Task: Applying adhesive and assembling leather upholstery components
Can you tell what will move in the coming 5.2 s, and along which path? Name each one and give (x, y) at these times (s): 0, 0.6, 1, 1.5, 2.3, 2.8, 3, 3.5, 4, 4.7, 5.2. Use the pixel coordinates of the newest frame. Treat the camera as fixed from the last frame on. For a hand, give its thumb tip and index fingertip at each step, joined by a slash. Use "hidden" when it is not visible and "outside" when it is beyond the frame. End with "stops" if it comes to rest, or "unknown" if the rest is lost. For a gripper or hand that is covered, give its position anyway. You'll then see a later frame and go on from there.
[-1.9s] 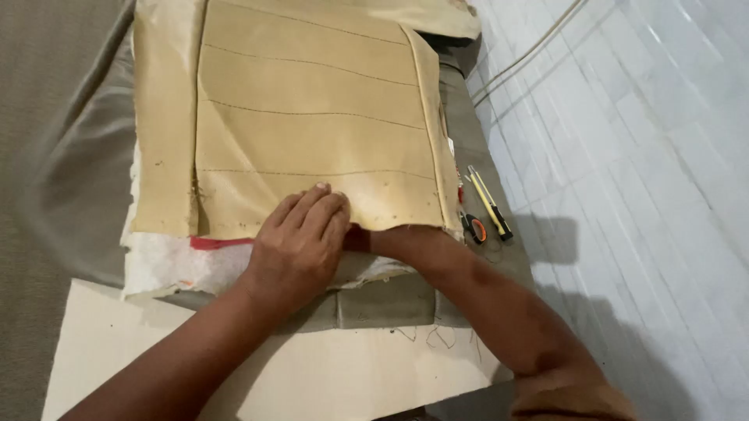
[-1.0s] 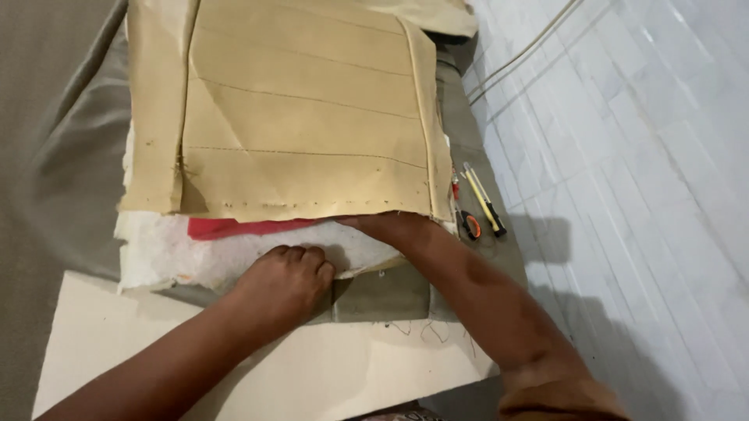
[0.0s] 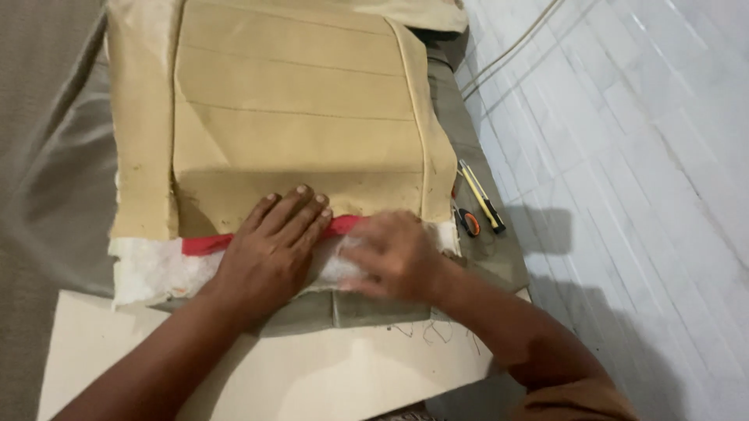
left hand: (314, 240)/(328, 208) (315, 211)/(311, 210) (315, 210)/(310, 203) (311, 215)/(308, 211) (327, 228)/(314, 222) (331, 223)/(309, 222) (326, 216)/(309, 219) (338, 233)/(333, 224) (344, 226)/(325, 222) (348, 223)/(345, 215) (362, 220)/(370, 211)
right hand: (339, 274)/(340, 248) (353, 201)/(363, 190) (352, 201)/(358, 187) (367, 208)/(368, 190) (360, 224)/(367, 215) (363, 223)/(367, 218) (362, 217)/(364, 210) (364, 236)/(365, 217) (365, 224)/(367, 220) (370, 212)/(374, 208) (413, 235)/(420, 224)

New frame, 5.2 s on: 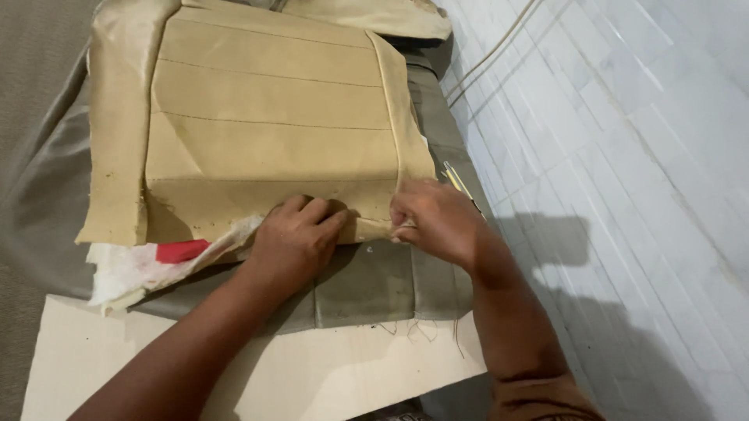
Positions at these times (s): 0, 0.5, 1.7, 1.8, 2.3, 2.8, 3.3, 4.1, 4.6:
left hand: (341, 224)/(349, 215) (358, 224)/(339, 216) (352, 212)/(337, 217) (353, 211)/(336, 219) (355, 211)/(336, 220) (354, 210)/(335, 219) (318, 235)/(313, 212) (225, 220)/(223, 214) (213, 220)/(214, 224)
right hand: (395, 237)/(401, 226) (395, 219)/(396, 217) (414, 196)/(408, 198) (397, 201)/(394, 196) (402, 243)/(407, 212) (415, 210)/(416, 205) (362, 226)/(366, 217) (253, 251)/(263, 228) (246, 241)/(252, 239)

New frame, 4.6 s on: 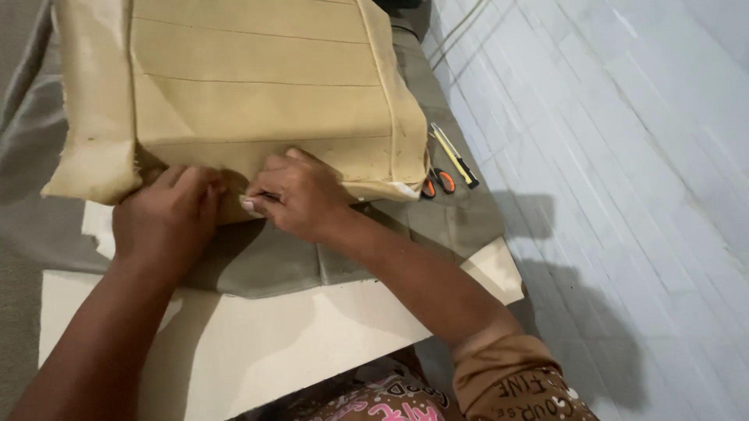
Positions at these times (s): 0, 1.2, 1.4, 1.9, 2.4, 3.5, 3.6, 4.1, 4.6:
tan leather padded seat cover: (248, 96) (254, 101) (254, 103) (254, 97) (253, 100) (200, 90) (195, 98) (201, 93) (191, 94)
white glue tube with red nozzle: (424, 113) (424, 113) (424, 113) (424, 113) (424, 113) (424, 113) (424, 113) (411, 115) (404, 158)
left hand: (210, 183)/(211, 187) (233, 215)/(215, 209) (241, 213)/(237, 198) (239, 208)/(230, 190) (250, 208)/(242, 211) (182, 199)/(182, 190) (164, 204)/(167, 185) (398, 273)/(377, 212) (346, 210)/(330, 172)
right hand: (246, 201)/(251, 198) (287, 207)/(291, 202) (288, 212)/(294, 204) (327, 255)/(312, 234) (352, 253)/(348, 252) (327, 279)/(324, 202) (325, 283)/(310, 211) (404, 124)/(409, 112) (387, 161)/(393, 156)

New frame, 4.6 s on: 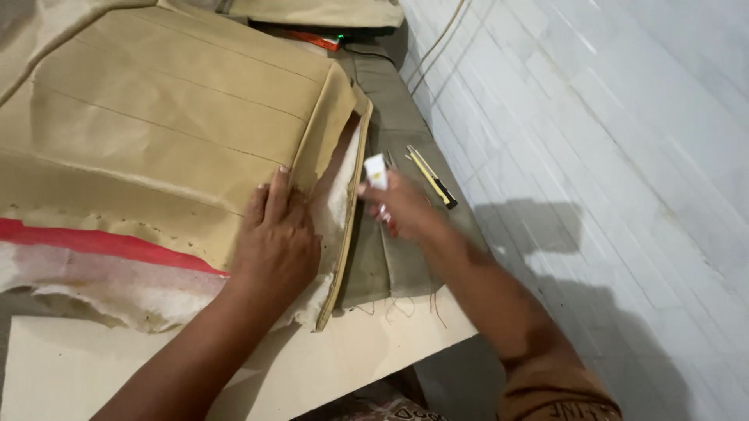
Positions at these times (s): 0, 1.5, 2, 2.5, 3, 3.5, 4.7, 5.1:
white glue tube with red nozzle: (378, 184) (358, 138) (336, 225) (327, 253) (334, 267) (315, 244) (358, 167) (317, 212)
left hand: (319, 239)/(301, 202) (316, 247)/(330, 194) (299, 218)/(301, 199) (287, 258)/(299, 191) (277, 274)/(300, 192) (275, 267)/(301, 192) (266, 261)/(292, 231) (268, 263)/(276, 232)
right hand: (362, 187)/(369, 181) (346, 136)/(350, 129) (322, 220)/(324, 211) (314, 249)/(312, 239) (334, 270)/(322, 256) (297, 243)/(290, 240) (360, 150)/(351, 154) (307, 203)/(303, 205)

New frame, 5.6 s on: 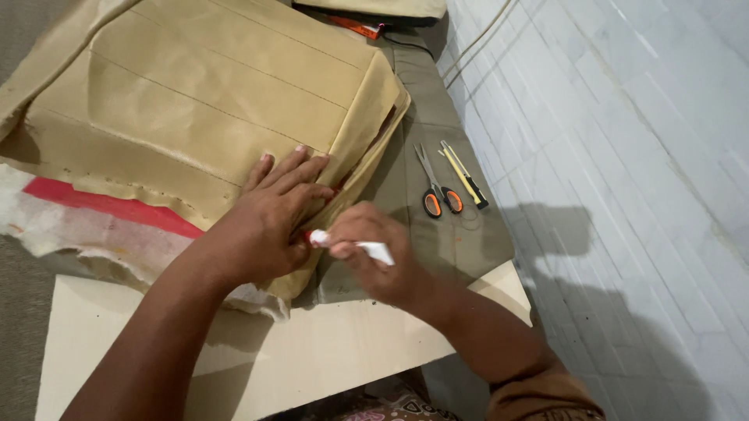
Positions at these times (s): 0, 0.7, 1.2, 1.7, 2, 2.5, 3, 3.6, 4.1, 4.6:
tan leather padded seat cover: (204, 119) (202, 122) (203, 122) (203, 124) (205, 121) (207, 121) (202, 119) (198, 115) (208, 120) (226, 136)
white glue tube with red nozzle: (350, 247) (369, 205) (348, 194) (401, 162) (387, 171) (398, 103) (430, 78) (356, 196) (396, 206) (386, 201)
left hand: (305, 249)/(331, 198) (320, 216)/(325, 194) (317, 247)/(320, 201) (299, 226)/(316, 192) (300, 229)/(317, 189) (300, 232)/(316, 200) (293, 224)/(311, 210) (311, 229)/(326, 155) (307, 236)/(330, 157) (374, 233)/(383, 161)
right hand: (336, 241)/(332, 242) (345, 203)/(343, 200) (326, 193)/(327, 187) (415, 147)/(392, 149) (391, 154)/(376, 159) (398, 82)/(392, 93) (439, 53)/(425, 69) (333, 188)/(330, 190) (383, 164)/(379, 169) (360, 165)/(357, 159)

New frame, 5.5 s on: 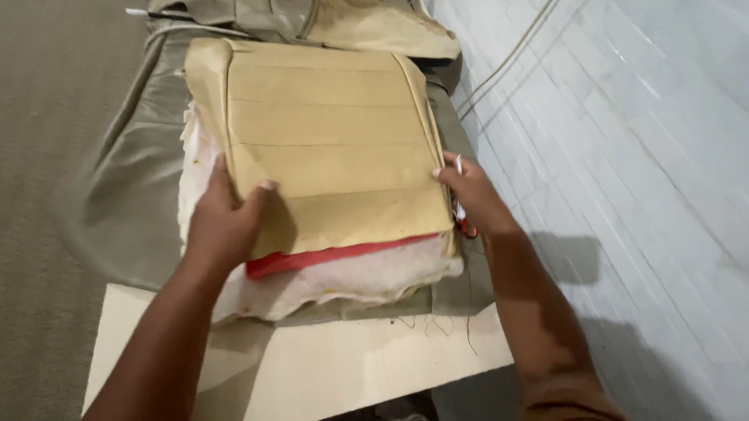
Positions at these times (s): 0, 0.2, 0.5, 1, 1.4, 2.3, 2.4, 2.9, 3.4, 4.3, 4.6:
tan leather padded seat cover: (325, 161) (329, 159) (328, 160) (321, 158) (321, 158) (314, 117) (303, 109) (281, 161) (288, 150) (281, 149) (283, 146)
white glue tube with red nozzle: (460, 181) (465, 166) (366, 172) (252, 198) (408, 182) (453, 121) (453, 104) (359, 75) (403, 138) (416, 215) (352, 258)
left hand: (270, 186)/(222, 152) (242, 172)/(228, 152) (235, 191)/(219, 162) (243, 194)/(215, 166) (240, 191)/(174, 155) (267, 198)/(256, 178) (278, 208)/(259, 189) (348, 228)/(342, 229) (363, 243)/(369, 248) (296, 226)/(291, 194) (310, 235)/(295, 188)
right hand: (437, 172)/(439, 156) (433, 169)/(440, 156) (351, 183)/(348, 144) (249, 211)/(233, 179) (377, 192)/(403, 156) (423, 163)/(439, 149) (423, 145)/(441, 127) (369, 81)/(349, 58) (385, 155)/(387, 136) (408, 212)/(396, 189) (346, 262)/(343, 258)

